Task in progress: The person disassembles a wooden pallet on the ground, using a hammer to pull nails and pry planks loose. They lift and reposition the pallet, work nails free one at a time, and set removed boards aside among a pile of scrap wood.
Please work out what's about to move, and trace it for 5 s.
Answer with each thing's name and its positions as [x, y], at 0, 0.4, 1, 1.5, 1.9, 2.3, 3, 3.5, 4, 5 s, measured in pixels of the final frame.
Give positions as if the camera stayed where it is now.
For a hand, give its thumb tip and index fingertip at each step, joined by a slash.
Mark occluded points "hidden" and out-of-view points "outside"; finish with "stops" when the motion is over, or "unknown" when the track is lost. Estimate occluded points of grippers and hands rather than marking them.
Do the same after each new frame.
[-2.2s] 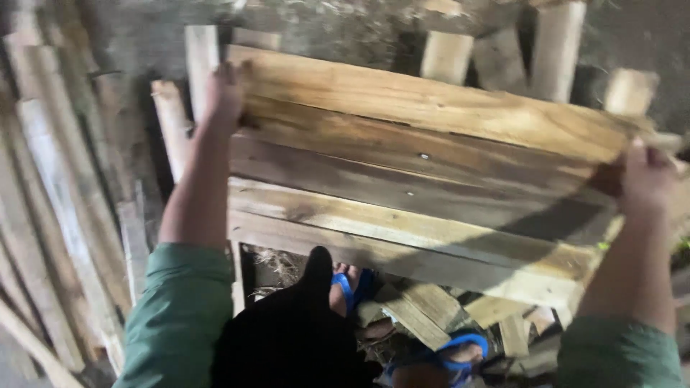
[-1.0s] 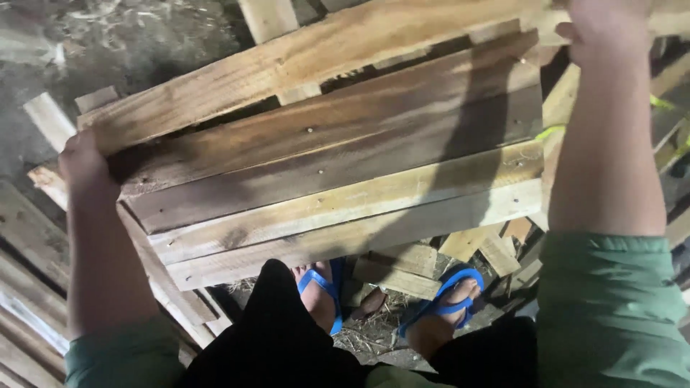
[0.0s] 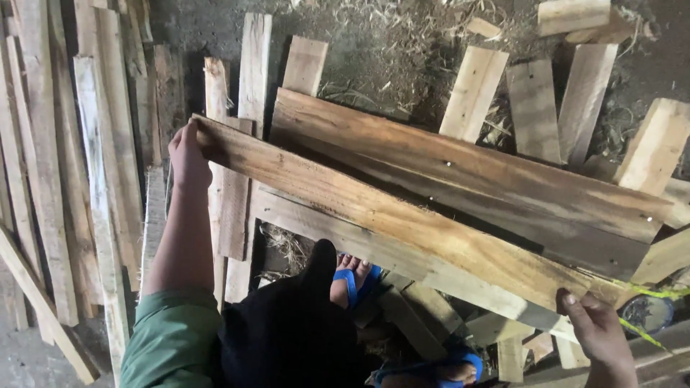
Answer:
light golden wooden plank: [397, 216] [410, 213] [407, 211] [410, 206] [406, 204] [405, 207] [413, 211] [407, 213] [409, 209] [417, 199]
left hand: [189, 125]/[202, 124] [230, 126]/[236, 132] [228, 113]/[238, 115] [238, 105]/[245, 104] [234, 106]/[241, 109] [237, 102]/[239, 106] [237, 110]/[247, 114] [225, 112]/[233, 119] [226, 109]/[239, 113] [230, 89]/[250, 82]
right hand: [569, 299]/[563, 310] [573, 297]/[573, 312] [565, 298]/[554, 306] [575, 302]/[558, 312] [575, 293]/[563, 310] [572, 290]/[555, 304] [580, 295]/[563, 310] [578, 286]/[565, 291] [582, 289]/[570, 291] [589, 293]/[579, 289]

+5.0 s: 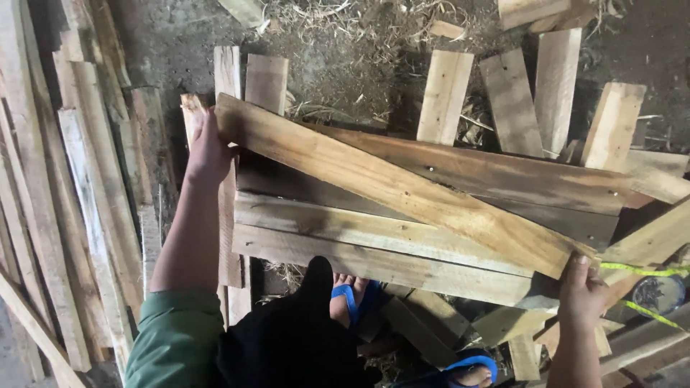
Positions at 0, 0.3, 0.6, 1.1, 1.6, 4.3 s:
light golden wooden plank: [399, 192] [399, 186] [397, 182] [397, 179] [423, 142] [432, 98]
left hand: [207, 114]/[226, 105] [211, 104]/[229, 100] [210, 102]/[230, 95] [218, 100]/[239, 95] [221, 87]/[245, 80] [247, 75]/[247, 84]
right hand: [582, 261]/[574, 258] [581, 263]/[566, 277] [583, 262]/[565, 276] [579, 257]/[562, 270] [640, 203]/[624, 215] [637, 132]/[616, 139]

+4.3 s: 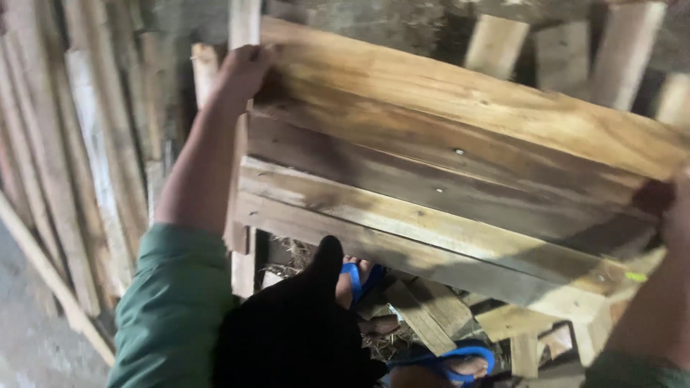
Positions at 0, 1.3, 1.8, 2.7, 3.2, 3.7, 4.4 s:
light golden wooden plank: [469, 101] [474, 106] [477, 106] [477, 108] [479, 108] [485, 106] [479, 106]
left hand: [268, 50]/[267, 59] [281, 52]/[323, 29] [353, 75]/[342, 38] [346, 82]/[359, 50] [365, 68]/[408, 72] [440, 111]/[428, 66] [465, 130]/[495, 99]
right hand: outside/[664, 174] outside outside outside outside outside outside

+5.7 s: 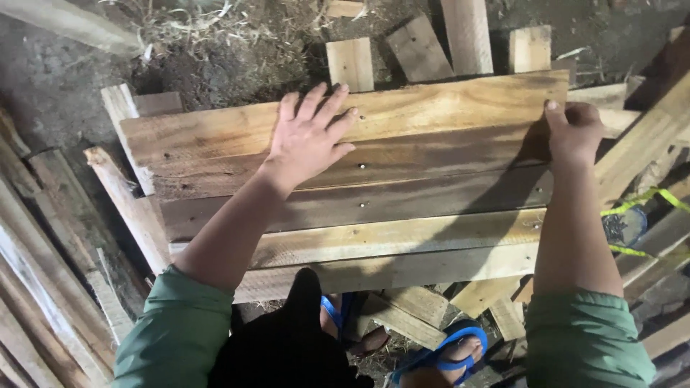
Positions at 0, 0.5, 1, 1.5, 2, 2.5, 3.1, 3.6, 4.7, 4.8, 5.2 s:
claw hammer: hidden hidden hidden hidden hidden hidden hidden [592, 337] [631, 344] [662, 349] [569, 253]
left hand: [349, 141]/[353, 107] [349, 143]/[353, 111] [350, 145]/[355, 111] [351, 146]/[356, 111] [352, 142]/[358, 109] [353, 150]/[360, 115] [344, 143]/[351, 109] [354, 144]/[361, 110] [359, 159]/[367, 126] stops
right hand: [555, 106]/[562, 111] [557, 107]/[565, 111] [559, 108]/[565, 112] [558, 109]/[565, 112] [556, 109]/[562, 113] [556, 109]/[563, 113] [589, 139]/[609, 126] [640, 312]/[640, 311] [635, 338]/[614, 347] [676, 342]/[645, 348] [552, 256]/[556, 252]

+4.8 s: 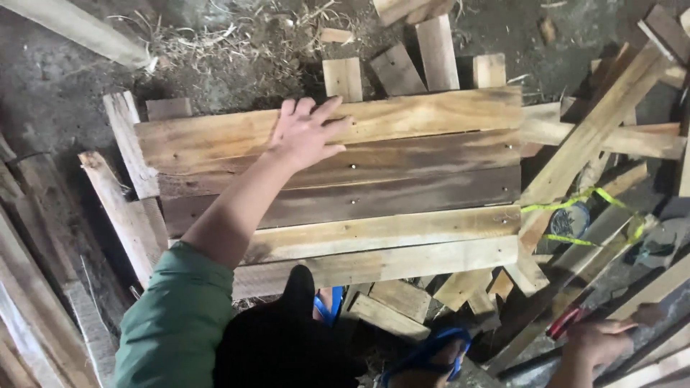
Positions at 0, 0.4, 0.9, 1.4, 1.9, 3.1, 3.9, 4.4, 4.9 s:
claw hammer: [617, 327] [529, 231] [440, 226] [436, 228] [432, 231] [431, 228] [409, 176] [393, 147] [383, 148]
left hand: [342, 148]/[348, 120] [343, 146]/[351, 120] [342, 146]/[349, 122] [345, 142]/[352, 119] [343, 146]/[350, 124] [342, 142]/[349, 119] [336, 143]/[353, 111] [337, 144]/[331, 126] [337, 141]/[342, 117]
right hand: [627, 318]/[603, 328] [514, 234]/[518, 232] [431, 238]/[438, 231] [430, 237]/[435, 234] [425, 238]/[434, 249] [424, 235]/[433, 240] [404, 190]/[414, 193] [387, 161]/[399, 165] [378, 160]/[389, 164]

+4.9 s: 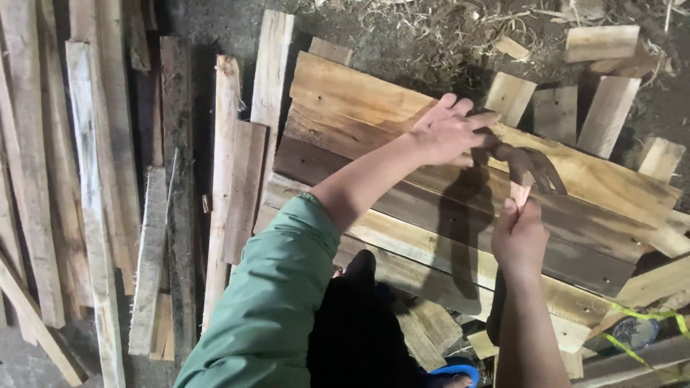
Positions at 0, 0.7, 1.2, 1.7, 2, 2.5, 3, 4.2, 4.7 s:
light golden wooden plank: [485, 140] [485, 140] [485, 140] [485, 140] [485, 140] [485, 140] [485, 140] [499, 135] [499, 136]
claw hammer: [520, 194] [529, 189] [526, 186] [560, 211] [638, 330] outside outside outside outside
left hand: [469, 160]/[492, 140] [463, 163]/[480, 128] [465, 161]/[479, 123] [472, 167]/[487, 132] [476, 174]/[497, 138] [490, 147]/[505, 117] [484, 103]/[470, 76] [503, 119]/[485, 92] [508, 121]/[496, 93]
right hand: [509, 204]/[513, 212] [515, 205]/[522, 206] [513, 199]/[523, 206] [535, 217]/[540, 229] [604, 328]/[607, 336] outside outside [600, 323]/[581, 329] [590, 325]/[569, 329]

